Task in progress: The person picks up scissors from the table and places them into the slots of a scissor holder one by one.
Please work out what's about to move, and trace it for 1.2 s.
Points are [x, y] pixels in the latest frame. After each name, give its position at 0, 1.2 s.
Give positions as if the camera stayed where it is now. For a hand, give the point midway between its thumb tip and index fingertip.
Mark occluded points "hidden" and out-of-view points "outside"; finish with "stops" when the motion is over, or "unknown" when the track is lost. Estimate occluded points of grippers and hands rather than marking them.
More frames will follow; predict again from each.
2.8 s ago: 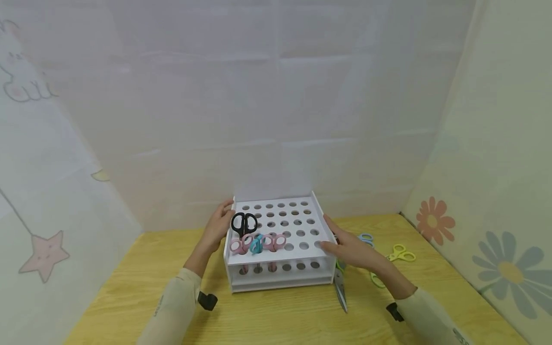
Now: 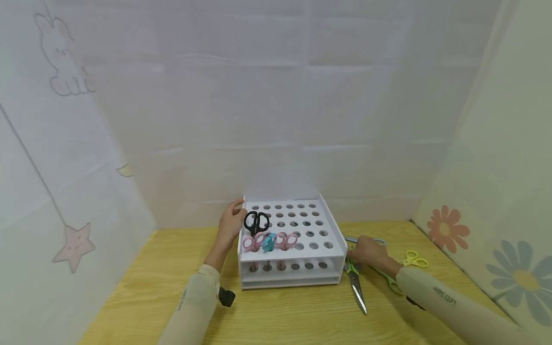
large green and gray kitchen scissors: [354, 276] [372, 270]
right hand: [360, 258] [365, 239]

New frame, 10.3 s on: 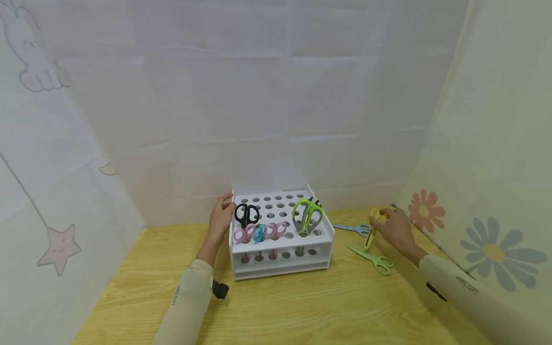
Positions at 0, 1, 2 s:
yellow scissors: [373, 227] [362, 206] [311, 211]
right hand: [382, 216] [370, 196] [323, 202]

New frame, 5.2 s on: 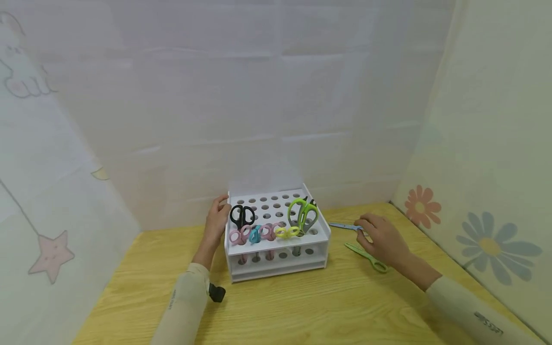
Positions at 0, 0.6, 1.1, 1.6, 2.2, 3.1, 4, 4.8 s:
light blue scissors: [349, 227] [349, 227] [353, 227] [353, 229] [355, 219] [359, 216] [326, 215] [313, 228]
right hand: [363, 230] [376, 232] [373, 234] [378, 237] [376, 220] [377, 207] [347, 206] [327, 223]

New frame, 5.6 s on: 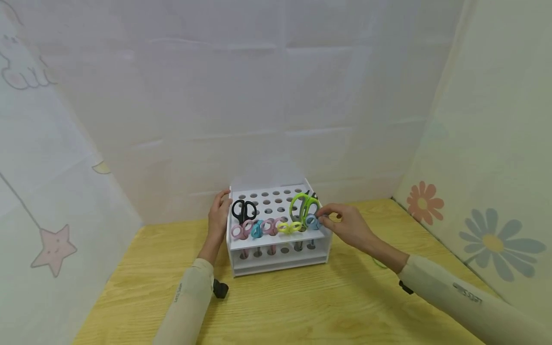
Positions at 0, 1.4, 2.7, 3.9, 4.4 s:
light green scissors: [379, 263] [379, 263] [372, 253] [362, 221] [358, 193]
right hand: [324, 219] [377, 240] [392, 253] [377, 210] [376, 181]

